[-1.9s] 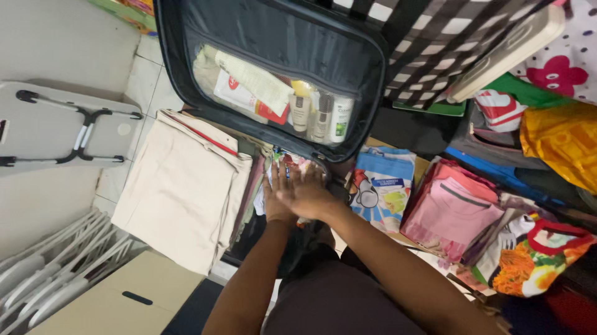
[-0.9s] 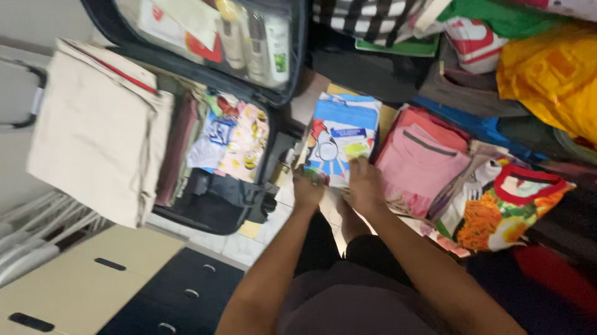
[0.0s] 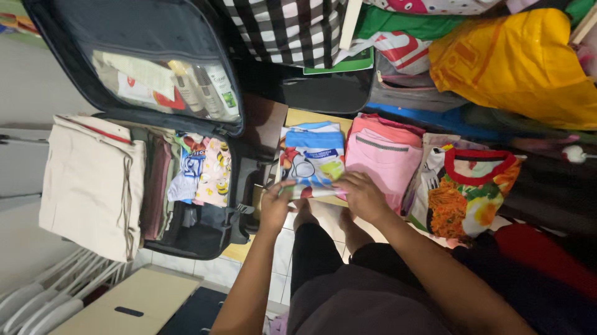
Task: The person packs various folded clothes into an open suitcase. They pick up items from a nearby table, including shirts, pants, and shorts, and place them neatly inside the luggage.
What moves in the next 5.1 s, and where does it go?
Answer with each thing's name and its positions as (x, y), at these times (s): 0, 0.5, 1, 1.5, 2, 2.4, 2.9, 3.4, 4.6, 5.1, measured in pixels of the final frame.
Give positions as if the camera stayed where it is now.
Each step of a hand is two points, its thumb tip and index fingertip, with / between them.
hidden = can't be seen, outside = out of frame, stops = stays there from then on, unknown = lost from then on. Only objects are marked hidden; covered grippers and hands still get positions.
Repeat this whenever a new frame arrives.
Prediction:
blue and white lollipop-print shirt: (312, 163) (313, 157) (316, 179) (313, 172) (320, 171) (265, 201) (199, 224) (238, 211) (221, 212) (222, 207)
grey elastic suitcase strap: (233, 217) (233, 217) (233, 217) (233, 217) (233, 217) hidden hidden hidden (218, 216) (236, 217)
left hand: (289, 192)/(292, 182) (298, 177)/(294, 170) (294, 178)/(294, 180) (302, 179)/(287, 184) (306, 178)/(296, 174) (237, 207)/(235, 196) (182, 227)/(181, 223) (225, 217)/(228, 219) (235, 219)/(202, 203) (236, 217)/(207, 203)
right hand: (348, 190)/(335, 183) (341, 165)/(335, 160) (340, 172)/(337, 170) (325, 164)/(337, 143) (330, 177)/(335, 165) (278, 198)/(272, 185) (199, 226)/(186, 204) (237, 210)/(242, 206) (236, 226)/(225, 222) (262, 225)/(256, 220)

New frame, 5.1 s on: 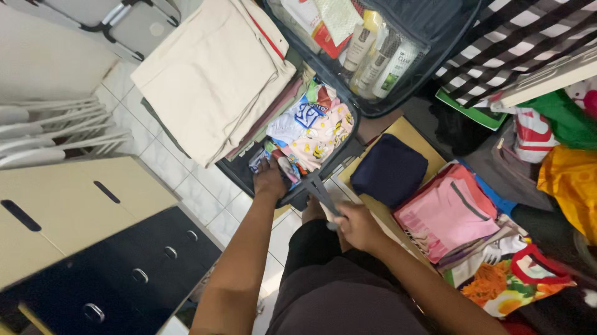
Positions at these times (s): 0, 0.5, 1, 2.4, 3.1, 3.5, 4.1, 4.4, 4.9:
blue and white lollipop-print shirt: (276, 166) (266, 163) (261, 165) (261, 165) (261, 165) (261, 165) hidden hidden hidden
light pink shirt with grey collar: (450, 214) (450, 214) (450, 214) (433, 252) (419, 232) (379, 212) (308, 191) (314, 190) (301, 183)
left hand: (289, 185)/(270, 155) (290, 177)/(280, 172) (299, 168)/(286, 167) (414, 251)/(417, 239) (406, 240)/(400, 210) (355, 232)/(357, 211) (272, 178)/(265, 157) (287, 176)/(289, 163) (287, 162)/(287, 153)
right hand: (337, 218)/(334, 210) (343, 204)/(341, 195) (410, 235)/(412, 224) (463, 263)/(458, 249) (457, 251)/(476, 232) (405, 243)/(414, 221) (327, 205)/(333, 189) (318, 206)/(328, 185) (306, 191)/(311, 170)

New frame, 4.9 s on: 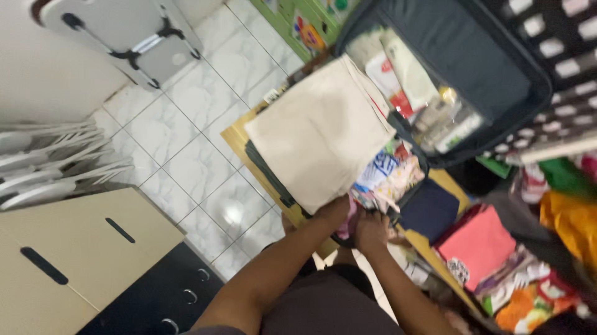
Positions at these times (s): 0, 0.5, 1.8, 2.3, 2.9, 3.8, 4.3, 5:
light pink shirt with grey collar: (350, 218) (348, 210) hidden hidden (362, 214) stops
dark elastic suitcase strap: hidden hidden hidden (298, 83) (272, 62) hidden hidden hidden
left hand: (345, 201)/(342, 191) (346, 225)/(345, 209) (329, 172)/(340, 168) (301, 77)/(300, 73) (248, 42)/(250, 45) (325, 120)/(329, 105) (404, 227)/(409, 224) (425, 265)/(419, 257)
right hand: (361, 227)/(364, 208) (345, 241)/(349, 229) (323, 218)/(332, 201) (319, 214)/(326, 202) (360, 199)/(365, 194) (343, 160)/(364, 139) (406, 240)/(426, 228) (462, 287)/(457, 286)

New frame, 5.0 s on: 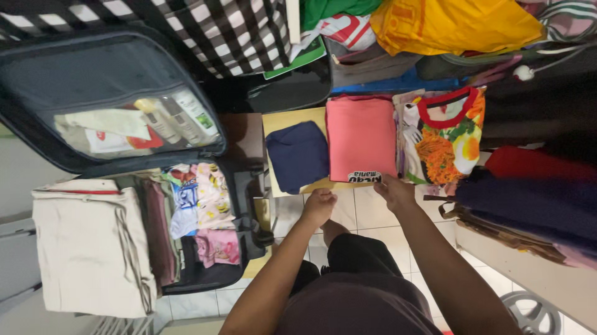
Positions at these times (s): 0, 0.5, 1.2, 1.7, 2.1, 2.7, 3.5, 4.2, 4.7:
coral pink shirt with logo: (361, 140) (360, 138) (365, 163) (312, 182) (248, 218) (215, 255) (227, 234) (223, 235) (216, 253)
left hand: (335, 196)/(330, 193) (337, 163)/(338, 162) (351, 164)/(346, 161) (290, 212)/(288, 181) (216, 241)/(216, 224) (193, 256)/(172, 241) (218, 252)/(212, 230) (230, 255)/(223, 240) (309, 212)/(304, 207)
right hand: (384, 174)/(384, 175) (386, 173)/(387, 171) (384, 171)/(380, 171) (338, 197)/(343, 167) (278, 228)/(271, 212) (228, 252)/(222, 232) (244, 258)/(248, 248) (248, 248)/(235, 240) (367, 179)/(364, 178)

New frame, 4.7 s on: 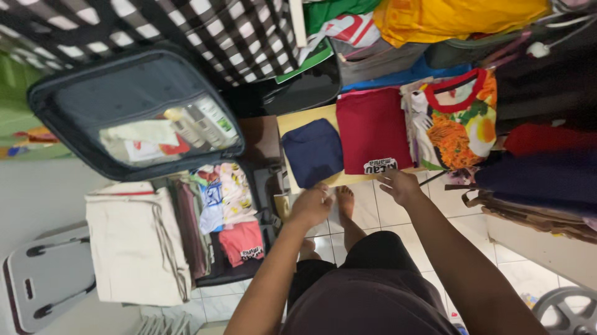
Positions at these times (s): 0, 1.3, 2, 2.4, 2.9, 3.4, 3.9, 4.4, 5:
dark red shirt with logo: (374, 131) (344, 186) (261, 211) (224, 230) (220, 244) (243, 238) (241, 241) (246, 232) (243, 230)
left hand: (331, 199)/(326, 195) (322, 180)/(324, 171) (222, 223)/(213, 212) (198, 276)/(174, 254) (187, 280)/(177, 273) (210, 255)/(188, 241) (227, 253)/(223, 239) (237, 254)/(231, 235) (255, 252)/(243, 225)
right hand: (387, 169)/(384, 169) (369, 202)/(361, 194) (272, 200)/(276, 162) (237, 237)/(227, 217) (237, 245)/(230, 233) (254, 238)/(255, 223) (247, 252)/(239, 239) (254, 259)/(263, 241) (261, 277)/(262, 249)

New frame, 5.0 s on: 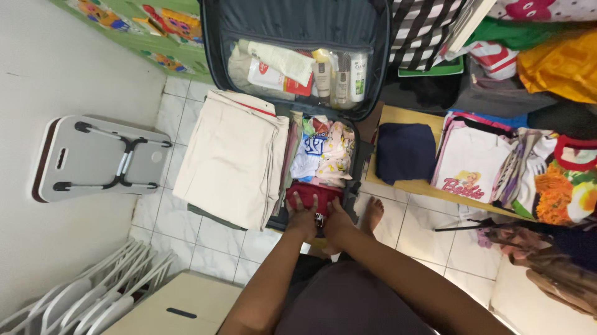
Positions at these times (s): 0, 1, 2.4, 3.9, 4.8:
dark red shirt with logo: (314, 200) (315, 198) (320, 219) stops
white Barbie shirt: (472, 162) (472, 162) (472, 184) (317, 207) (320, 210)
left hand: (316, 226)/(315, 195) (329, 222)/(319, 202) (454, 177)/(446, 178) (291, 226)/(282, 220) (306, 208)/(297, 192)
right hand: (328, 252)/(331, 225) (333, 244)/(332, 225) (500, 208)/(487, 194) (339, 207)/(335, 194) (339, 214)/(324, 195)

